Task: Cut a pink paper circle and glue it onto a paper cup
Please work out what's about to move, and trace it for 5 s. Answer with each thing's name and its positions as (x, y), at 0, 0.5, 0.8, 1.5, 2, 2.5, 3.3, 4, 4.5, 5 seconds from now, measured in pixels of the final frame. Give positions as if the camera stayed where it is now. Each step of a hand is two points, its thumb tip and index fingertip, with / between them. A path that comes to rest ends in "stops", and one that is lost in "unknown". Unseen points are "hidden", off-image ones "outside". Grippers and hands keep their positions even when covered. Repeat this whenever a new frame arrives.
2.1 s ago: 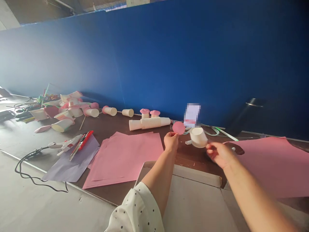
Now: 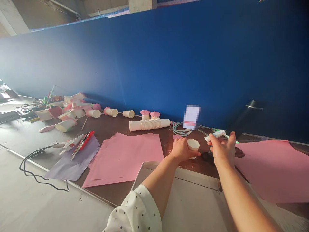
white glue tube: (215, 135) (207, 136) (206, 137) (205, 137) (207, 137) (206, 137) (207, 137) (205, 138) stops
right hand: (209, 133)/(228, 130) (203, 137)/(203, 136) (201, 138)/(202, 135) (201, 138)/(201, 134) (204, 138)/(205, 133) (202, 139)/(203, 132) (204, 140)/(203, 135) (202, 139)/(201, 133) stops

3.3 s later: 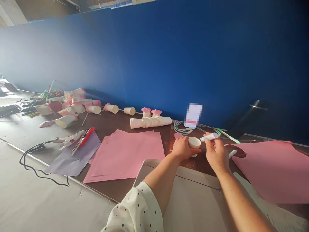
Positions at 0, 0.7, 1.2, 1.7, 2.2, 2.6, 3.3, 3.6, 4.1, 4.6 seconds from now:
white glue tube: (210, 137) (208, 137) (207, 136) (206, 136) (208, 136) (209, 136) (195, 133) (200, 136) (202, 135) (207, 136)
right hand: (206, 139)/(205, 134) (204, 138)/(203, 132) (205, 137)/(205, 131) (204, 137)/(203, 133) (202, 137)/(205, 138) (203, 137)/(205, 136) (193, 135)/(195, 133) (196, 138)/(199, 136) (198, 137)/(201, 136) (203, 136)/(205, 134)

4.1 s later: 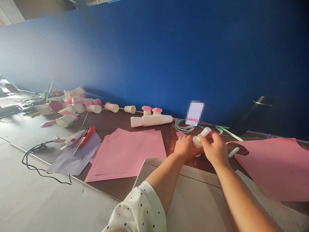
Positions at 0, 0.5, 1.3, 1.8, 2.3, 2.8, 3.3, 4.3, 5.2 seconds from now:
white glue tube: (204, 133) (209, 133) (215, 133) (213, 133) (212, 134) (208, 135) stops
left hand: (204, 149)/(194, 142) (206, 151)/(194, 138) (206, 150)/(197, 136) (205, 149)/(196, 135) (205, 149)/(196, 135) (204, 149)/(195, 136) (204, 146)/(194, 135) (201, 150)/(197, 137) (202, 146)/(192, 134)
right hand: (200, 135)/(203, 134) (205, 134)/(207, 132) (211, 133)/(212, 130) (208, 134)/(210, 132) (208, 134)/(209, 133) (204, 135)/(205, 134) (201, 135)/(203, 133) (206, 135)/(207, 133) (203, 136)/(206, 137)

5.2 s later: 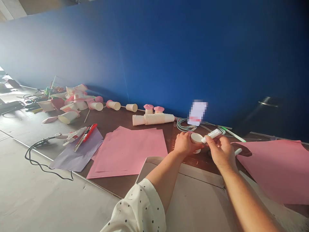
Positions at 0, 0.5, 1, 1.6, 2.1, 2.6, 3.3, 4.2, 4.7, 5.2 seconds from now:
white glue tube: (211, 135) (216, 135) (211, 136) (210, 135) (207, 137) (205, 137) (205, 137) (211, 135) (206, 137) (209, 136)
right hand: (206, 135)/(208, 137) (211, 134)/(212, 134) (208, 134)/(207, 138) (205, 136)/(209, 136) (201, 139)/(204, 137) (200, 140)/(202, 138) (200, 140)/(201, 136) (206, 137)/(207, 134) (202, 140)/(203, 136) (206, 137)/(206, 132)

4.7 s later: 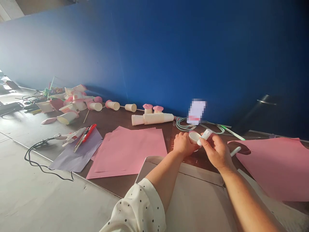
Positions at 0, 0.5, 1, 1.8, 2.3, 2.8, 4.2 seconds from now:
white glue tube: (205, 136) (207, 135) (208, 133) (201, 134) (201, 135) (213, 134) (216, 134)
right hand: (201, 139)/(202, 135) (205, 135)/(205, 131) (202, 135)/(204, 133) (198, 139)/(199, 133) (198, 138)/(200, 133) (208, 134)/(211, 130) (208, 134)/(212, 131)

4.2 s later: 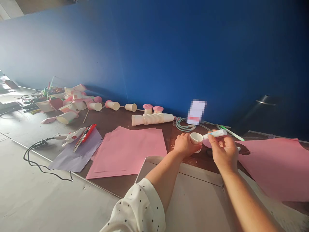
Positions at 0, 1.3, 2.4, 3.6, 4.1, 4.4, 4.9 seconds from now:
white glue tube: (215, 134) (203, 136) hidden (207, 135) (210, 134) (216, 134) (204, 134)
right hand: (208, 135)/(212, 131) (201, 137)/(203, 133) unknown

